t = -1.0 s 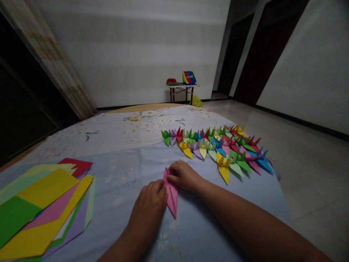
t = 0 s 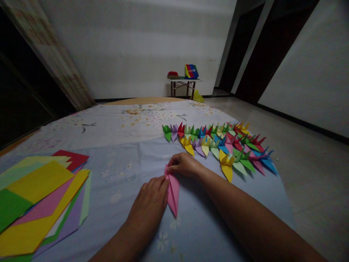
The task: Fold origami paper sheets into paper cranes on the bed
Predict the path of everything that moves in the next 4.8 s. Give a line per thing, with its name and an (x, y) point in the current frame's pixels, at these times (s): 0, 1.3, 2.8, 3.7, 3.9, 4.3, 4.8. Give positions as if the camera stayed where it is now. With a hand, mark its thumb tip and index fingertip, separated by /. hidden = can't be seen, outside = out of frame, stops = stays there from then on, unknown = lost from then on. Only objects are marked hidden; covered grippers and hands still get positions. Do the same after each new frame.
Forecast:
left hand: (164, 193)/(170, 182) (170, 195)/(171, 183) (176, 205)/(169, 177) stops
right hand: (168, 171)/(169, 169) (170, 182)/(170, 173) (174, 199)/(170, 173) (167, 169)/(169, 168) (167, 167)/(169, 165) (164, 168)/(168, 168) (167, 160)/(169, 160)

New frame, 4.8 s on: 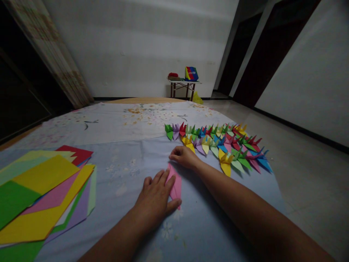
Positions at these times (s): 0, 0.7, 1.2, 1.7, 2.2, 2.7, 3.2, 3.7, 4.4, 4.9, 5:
pink folded origami paper: (175, 186) (175, 186) (175, 186) (175, 186) (175, 186) (174, 183) (173, 184) (173, 182) (165, 186) (172, 185) (172, 185)
left hand: (179, 200)/(176, 178) (179, 200)/(176, 177) (179, 200)/(175, 177) (178, 200)/(175, 176) (179, 200)/(173, 175) (188, 225)/(173, 186) (195, 240)/(179, 193) (192, 234)/(179, 191) (167, 172)/(160, 164) (170, 176)/(168, 168) (166, 173)/(167, 167)
right hand: (169, 157)/(171, 157) (169, 160)/(171, 159) (167, 161)/(171, 159) (175, 179)/(180, 172) (178, 181)/(182, 172) (176, 184)/(173, 167) (174, 181)/(173, 172) (174, 167)/(176, 167) (175, 180)/(167, 174) (173, 179)/(170, 164) (173, 178)/(170, 166)

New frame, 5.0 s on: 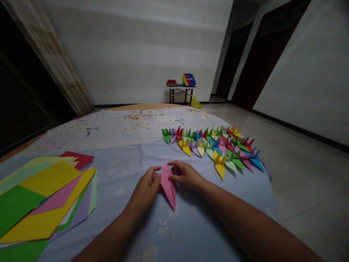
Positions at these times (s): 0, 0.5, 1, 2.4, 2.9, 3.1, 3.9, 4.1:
pink folded origami paper: (168, 186) (169, 188) (168, 184) (165, 175) (164, 173) (163, 176) stops
left hand: (162, 174)/(163, 169) (165, 182)/(166, 186) (167, 179)/(166, 185) (157, 179)/(163, 167) (156, 172)/(164, 169) (158, 168)/(164, 170) (159, 169)/(166, 168) (159, 171)/(166, 169)
right hand: (169, 179)/(167, 167) (171, 180)/(169, 179) (173, 185)/(174, 181) (174, 183)/(171, 180) (171, 180)/(169, 178) (171, 179)/(168, 178) (173, 176)/(173, 175) (173, 177)/(174, 176)

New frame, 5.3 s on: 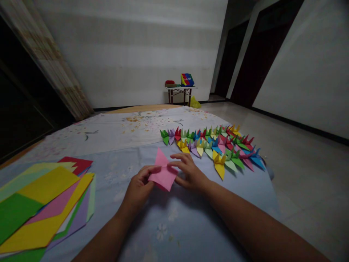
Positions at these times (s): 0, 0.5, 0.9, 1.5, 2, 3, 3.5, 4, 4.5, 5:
left hand: (157, 179)/(161, 168) (161, 181)/(167, 171) (162, 175)/(158, 160) (166, 174)/(158, 163) (163, 172)/(159, 166) (164, 177)/(157, 166) (165, 179)/(157, 167) (165, 174)/(159, 167) (160, 170)/(157, 166) (164, 174)/(158, 166)
right hand: (174, 177)/(168, 166) (173, 176)/(165, 172) (172, 173)/(168, 172) (172, 172)/(169, 169) (167, 176)/(165, 175) (172, 178)/(167, 176) (174, 177)/(166, 174) (171, 176)/(167, 176) (173, 166)/(164, 174) (167, 174)/(166, 174)

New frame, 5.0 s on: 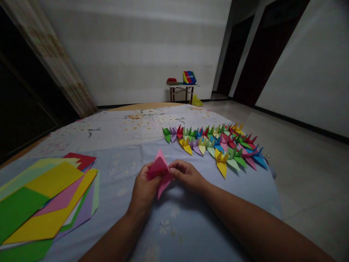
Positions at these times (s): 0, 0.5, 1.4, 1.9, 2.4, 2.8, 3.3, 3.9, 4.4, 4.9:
left hand: (167, 171)/(160, 163) (169, 172)/(162, 164) (172, 176)/(166, 165) (174, 178)/(168, 166) (170, 174)/(165, 165) (170, 172)/(161, 162) (171, 173)/(166, 169) (166, 170)/(164, 169) (168, 171)/(166, 169) (173, 176)/(164, 161)

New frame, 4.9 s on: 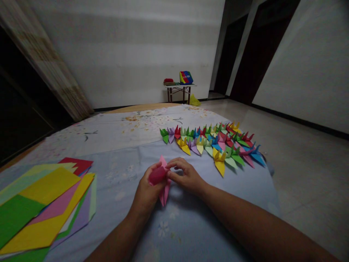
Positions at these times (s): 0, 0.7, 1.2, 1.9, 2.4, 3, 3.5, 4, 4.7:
pink folded origami paper: (161, 178) (166, 183) (167, 184) (167, 185) (169, 185) (162, 177) (163, 172) (163, 174) (168, 183)
left hand: (171, 177)/(161, 162) (172, 183)/(167, 166) (172, 185)/(169, 167) (173, 186)/(169, 169) (174, 185)/(171, 168) (165, 179)/(162, 164) (160, 182)/(164, 161) (162, 181)/(165, 162) (174, 184)/(172, 169)
right hand: (167, 175)/(166, 170) (170, 169)/(168, 171) (171, 168)/(171, 170) (173, 168)/(169, 168) (173, 167)/(170, 168) (171, 174)/(171, 169) (174, 169)/(168, 168) (176, 165)/(168, 164) (173, 169)/(172, 168)

